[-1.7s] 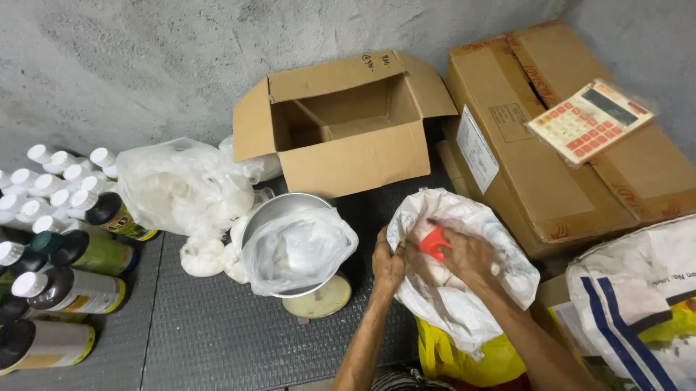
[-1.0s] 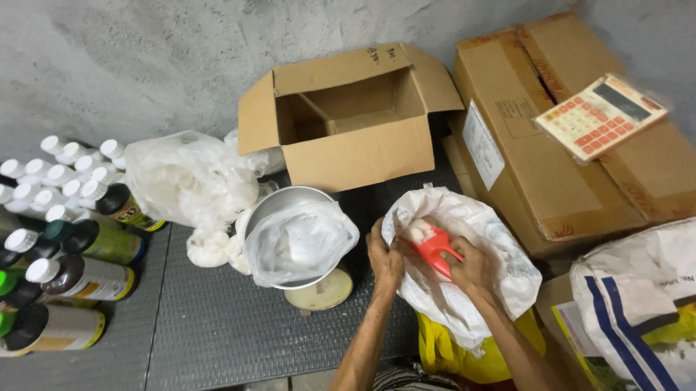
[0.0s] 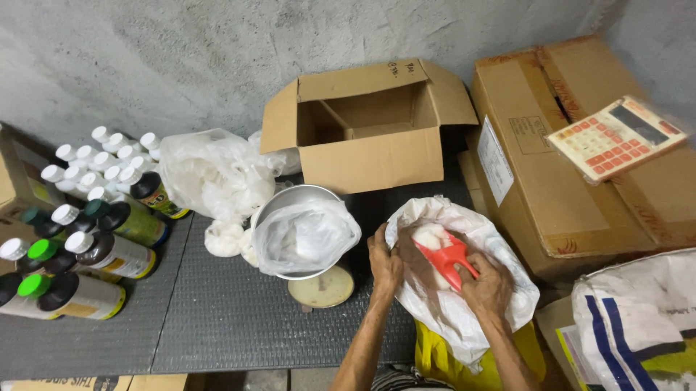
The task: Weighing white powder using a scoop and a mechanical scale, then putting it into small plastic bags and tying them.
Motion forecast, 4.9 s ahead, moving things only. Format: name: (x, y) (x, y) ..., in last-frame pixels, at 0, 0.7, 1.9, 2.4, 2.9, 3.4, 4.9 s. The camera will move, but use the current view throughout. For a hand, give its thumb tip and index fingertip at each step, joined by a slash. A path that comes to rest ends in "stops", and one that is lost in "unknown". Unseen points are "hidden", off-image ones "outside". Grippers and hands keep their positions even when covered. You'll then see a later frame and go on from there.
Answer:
red plastic scoop: (447, 257) (462, 265) (441, 245) (332, 251) (311, 257) (314, 246) (307, 247)
left hand: (395, 246)/(384, 223) (402, 258)/(398, 231) (291, 279)/(280, 261) (269, 265)/(258, 260) (256, 265)/(249, 256) (259, 263)/(252, 253) (256, 259)/(248, 248)
right hand: (455, 265)/(465, 261) (476, 276)/(485, 270) (463, 253)/(474, 247) (344, 252)/(354, 234) (317, 259)/(324, 241) (318, 247)/(325, 231) (315, 252)/(322, 233)

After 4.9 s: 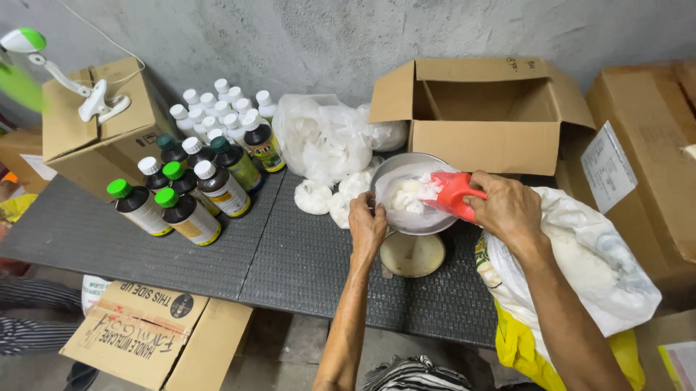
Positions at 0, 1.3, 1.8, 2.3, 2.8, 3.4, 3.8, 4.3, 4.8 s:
red plastic scoop: (455, 194) (454, 196) (559, 236) (560, 260) (561, 267) (609, 256) (568, 246) (525, 243) (566, 247)
left hand: (380, 204)/(371, 193) (385, 211)/(375, 195) (451, 246)/(450, 233) (556, 285)/(539, 273) (560, 273)/(540, 254) (535, 282)/(518, 267) (546, 294)/(528, 272) (541, 290)/(522, 271) (543, 291)/(522, 274)
right hand: (464, 199)/(473, 184) (462, 197)/(472, 183) (587, 238)/(589, 235) (581, 259)/(585, 244) (577, 262)/(572, 253) (624, 251)/(637, 231) (581, 252)/(586, 239) (528, 249)/(535, 235) (581, 261)/(593, 257)

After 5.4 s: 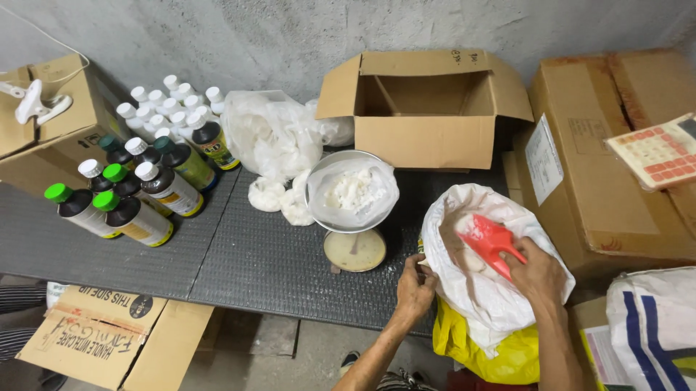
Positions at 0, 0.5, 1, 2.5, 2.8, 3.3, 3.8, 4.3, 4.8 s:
red plastic scoop: (489, 241) (453, 234) (457, 242) (342, 190) (327, 187) (335, 191) (430, 211) (480, 257) (475, 250)
left hand: (434, 275)/(423, 257) (435, 272)/(418, 253) (434, 273)/(422, 257) (303, 201)/(287, 184) (305, 198)/(292, 181) (307, 199)/(297, 183) (308, 210)/(288, 192) (439, 230)/(446, 226) (479, 242)/(471, 227)
right hand: (501, 251)/(514, 246) (454, 235)/(457, 222) (462, 244)/(471, 235) (366, 187)/(356, 176) (344, 190)/(345, 172) (361, 191)/(362, 180) (450, 219)/(469, 206) (497, 246)/(507, 229) (498, 226)/(485, 223)

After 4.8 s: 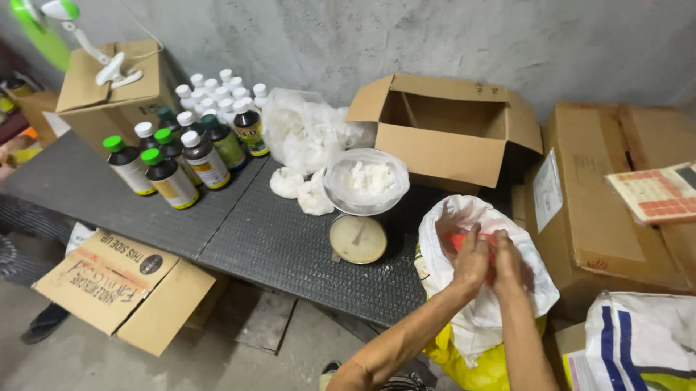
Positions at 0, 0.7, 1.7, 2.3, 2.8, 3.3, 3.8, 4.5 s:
small clear plastic bag for powder: (367, 180) (367, 172) (373, 167) (360, 160) (362, 181) (378, 189) (374, 193) (369, 178)
left hand: (484, 237)/(478, 226) (347, 193)/(338, 174) (334, 123)/(332, 118) (345, 127)/(320, 78) (368, 164)/(373, 160) (369, 170)/(374, 165) (365, 173)/(370, 172) (367, 153)/(371, 150)
right hand: (504, 232)/(492, 231) (437, 191)/(442, 181) (399, 120)/(402, 113) (353, 104)/(352, 94) (330, 112)/(326, 100) (436, 125)/(442, 117) (380, 158)/(376, 137) (392, 170)/(388, 182)

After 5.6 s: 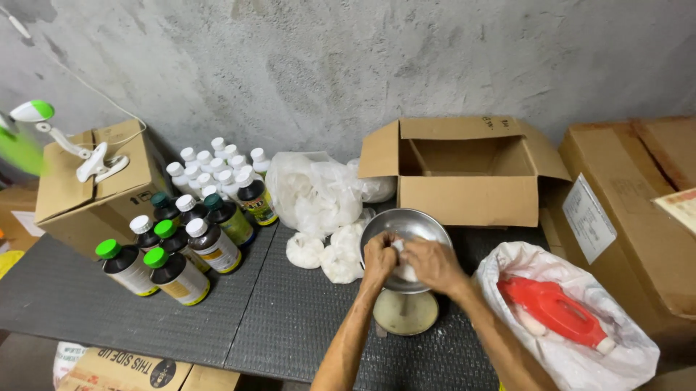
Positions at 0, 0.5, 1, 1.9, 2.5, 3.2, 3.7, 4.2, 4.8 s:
small clear plastic bag for powder: (403, 264) (420, 270) (409, 252) (409, 255) (413, 259) (414, 255) (395, 244) (300, 308) (288, 280)
left hand: (391, 248)/(399, 241) (404, 253)/(410, 249) (395, 243)/(395, 237) (398, 238)/(397, 238) (401, 243)/(404, 248) (399, 242)/(401, 239) (371, 235)/(369, 225) (289, 285)/(283, 276) (348, 252)/(358, 251)
right hand: (406, 253)/(412, 255) (419, 236)/(417, 243) (403, 252)/(405, 241) (410, 244)/(409, 238) (412, 242)/(410, 240) (406, 238)/(414, 235) (381, 232)/(383, 227) (294, 279)/(295, 277) (344, 246)/(344, 241)

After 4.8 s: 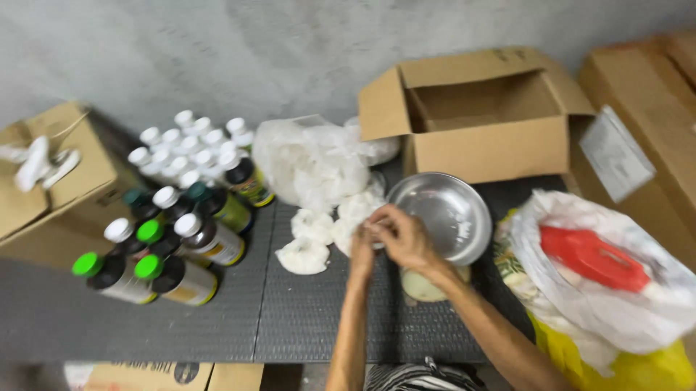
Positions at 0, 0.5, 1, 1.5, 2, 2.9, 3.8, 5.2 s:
crumpled empty clear plastic bag: hidden (307, 196) (304, 192) (288, 216) (285, 261) (346, 248) (653, 247) (674, 218)
round metal scale pan: (437, 219) (437, 219) (437, 219) (437, 219) (437, 219) (437, 219) (445, 221) (672, 215)
left hand: (366, 224)/(373, 219) (332, 220)/(326, 212) (314, 208)/(300, 199) (272, 221)/(268, 214) (267, 258)/(265, 246) (340, 257)/(342, 248) (435, 260)/(404, 234) (640, 264)/(653, 216)
right hand: (373, 227)/(371, 221) (387, 212)/(382, 186) (343, 239)/(334, 230) (324, 262)/(317, 236) (303, 255)/(301, 234) (347, 291)/(344, 244) (624, 228)/(631, 213) (650, 221)/(658, 199)

